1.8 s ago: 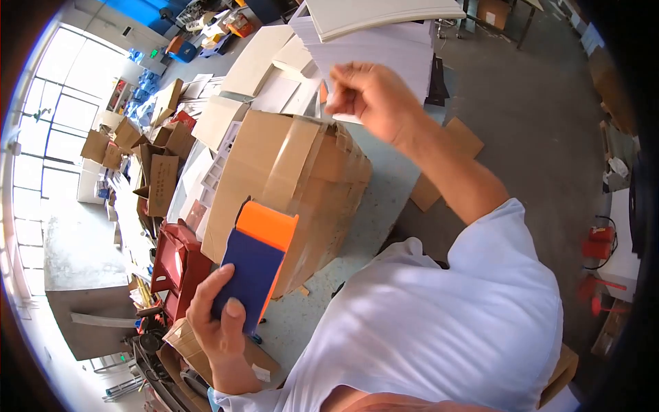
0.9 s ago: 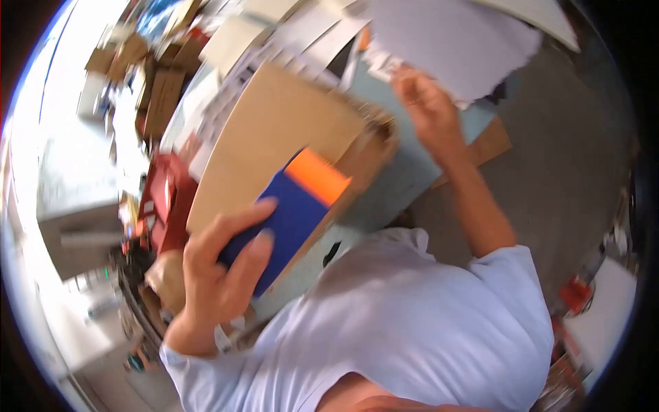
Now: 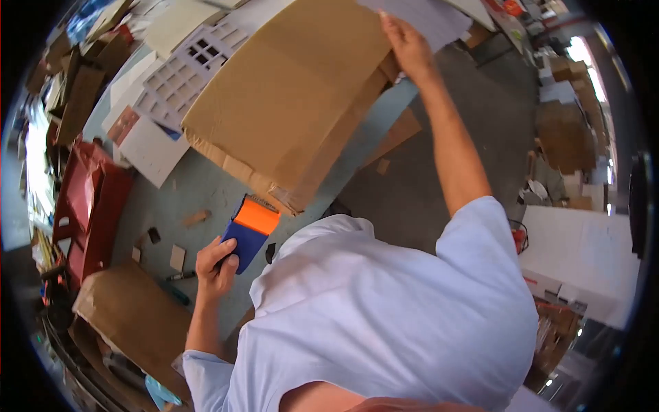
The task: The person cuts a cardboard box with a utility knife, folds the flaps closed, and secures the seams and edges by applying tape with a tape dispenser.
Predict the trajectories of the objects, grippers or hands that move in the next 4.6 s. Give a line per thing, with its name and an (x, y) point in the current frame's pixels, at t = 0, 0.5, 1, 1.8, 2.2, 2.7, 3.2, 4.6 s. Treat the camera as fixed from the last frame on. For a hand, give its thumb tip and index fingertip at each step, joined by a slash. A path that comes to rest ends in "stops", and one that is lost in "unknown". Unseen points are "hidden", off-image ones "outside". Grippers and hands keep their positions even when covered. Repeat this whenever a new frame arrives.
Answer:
taped brown cardboard box: (293, 103) (290, 90) (291, 96) (298, 65) (258, 162) (276, 163) (279, 181) (259, 145)
blue and orange tape dispenser: (247, 233) (245, 225) (260, 223) (305, 90) (285, 104) (289, 65) (293, 122) (266, 253)
left hand: (239, 258)/(235, 243) (232, 245)/(229, 231) (255, 242)/(236, 216) (228, 151)/(248, 136) (213, 237)/(221, 228) (261, 33)/(251, 40) (291, 84)/(293, 91) (276, 239)/(279, 227)
right hand: (384, 23)/(381, 15) (285, 186)/(300, 127) (270, 187)/(268, 148) (332, 13)/outside (324, 45)/(324, 34) (324, 50)/(322, 38) (312, 35)/(309, 44) (256, 263)/(234, 248)

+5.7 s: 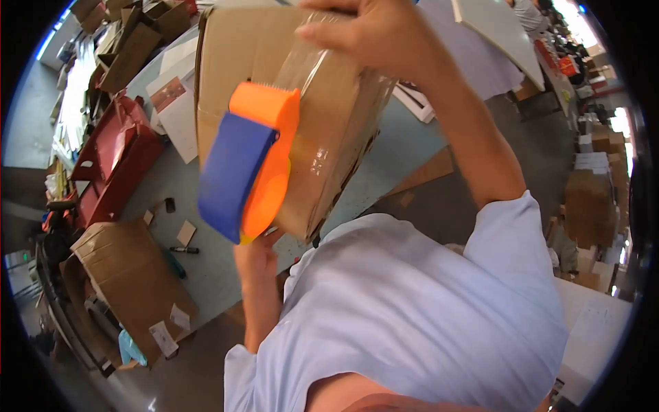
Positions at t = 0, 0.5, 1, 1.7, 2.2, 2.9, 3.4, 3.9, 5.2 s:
taped brown cardboard box: (299, 113) (285, 165) (305, 162) (333, 146) (303, 160) (354, 112) (359, 84) (374, 95) (344, 165)
blue and orange tape dispenser: (247, 165) (297, 120) (362, 157) (252, 286) (286, 242) (295, 233) (247, 219) (229, 221) (229, 221)
left hand: (249, 211)/(254, 199) (207, 227)/(187, 201) (406, 116)/(379, 106) (235, 312)/(233, 300) (262, 261)/(264, 248) (276, 246)/(279, 234) (260, 226)/(249, 214) (285, 175)/(284, 174) (233, 133)/(251, 125)
right hand: (310, 30)/(311, 14) (375, 69)/(375, 58) (385, 67)/(383, 64) (385, 75)/(406, 63) (307, 223)/(291, 170) (395, 26)/outside (406, 19)/outside (417, 3)/(415, 5) (437, 183)/(412, 177)

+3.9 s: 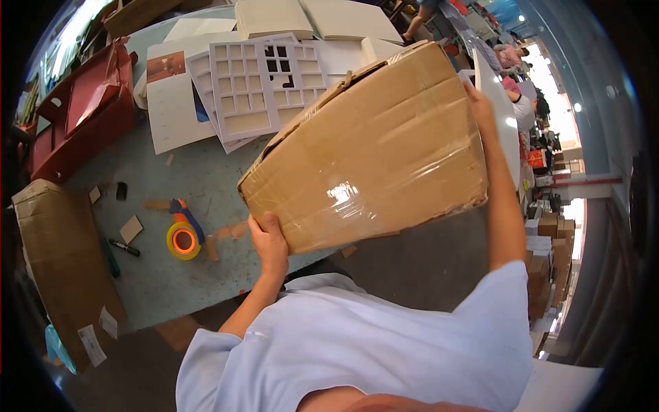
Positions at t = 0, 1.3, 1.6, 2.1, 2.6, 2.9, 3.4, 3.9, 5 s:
taped brown cardboard box: (371, 154) (313, 210) (313, 211) (304, 217) (301, 212) (296, 213) (302, 203) stops
blue and orange tape dispenser: (185, 233) (185, 233) (185, 233) (185, 233) (185, 233) (179, 232) (210, 341) (205, 358) (211, 318)
small cardboard strip: (158, 205) (158, 205) (158, 205) (158, 205) (158, 205) (158, 205) (177, 198) (198, 191) (180, 207)
left hand: (269, 210)/(261, 205) (219, 141)/(237, 138) (250, 262)/(241, 246) (253, 207)/(229, 196) (216, 221)/(194, 207) (206, 235)/(188, 218) (199, 356)/(198, 347) (192, 372)/(190, 365) (211, 342)/(200, 324)
right hand: (451, 89)/(444, 87) (404, 251)/(380, 240) (387, 226)/(375, 222) (366, 195)/(358, 188) (359, 180)/(362, 171) (351, 185)/(363, 164) (215, 307)/(215, 320) (188, 253)/(192, 253) (198, 267)/(202, 277)

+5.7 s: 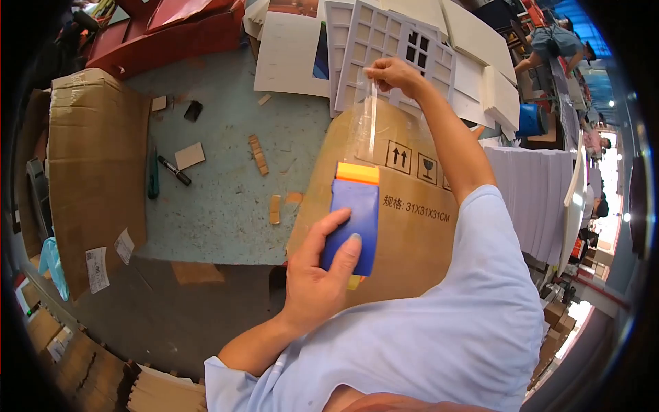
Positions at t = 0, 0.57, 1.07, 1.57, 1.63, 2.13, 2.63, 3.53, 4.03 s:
taped brown cardboard box: (391, 206) (389, 202) (371, 213) (376, 214) (373, 210) (373, 212) (369, 223) (356, 220) (353, 204)
blue and orange tape dispenser: (352, 221) (354, 217) (293, 374) (295, 329) (283, 332) (297, 314) (286, 312) (265, 309) (261, 334)
left hand: (355, 244)/(345, 214) (352, 246)/(345, 221) (288, 397)/(281, 385) (305, 341)/(299, 328) (307, 334)/(296, 321) (323, 310)/(301, 284) (338, 315)/(300, 281) (272, 277)/(272, 260) (261, 324)/(251, 303)
right hand: (361, 77)/(369, 86) (367, 95)/(358, 100) (366, 95)/(356, 97) (355, 98)/(352, 98) (353, 99)/(351, 97) (319, 286)/(315, 269) (424, 188)/(421, 169) (387, 297)/(399, 283) (416, 314)/(412, 297)

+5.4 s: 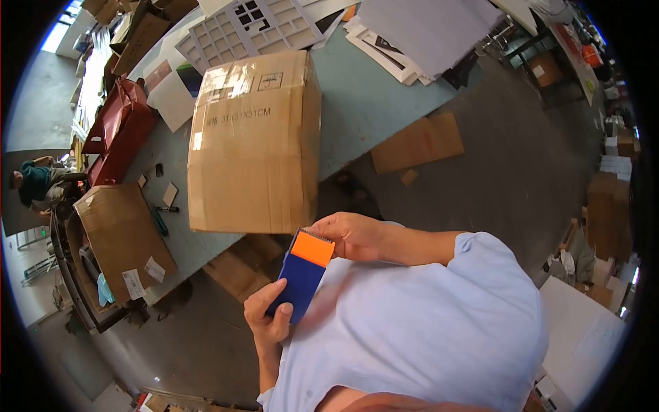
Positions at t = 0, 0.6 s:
blue and orange tape dispenser: (301, 276) (313, 135)
left hand: (291, 302)/(279, 281) (306, 152)/(290, 139)
right hand: (310, 222)/(302, 237) (309, 109)/(311, 120)

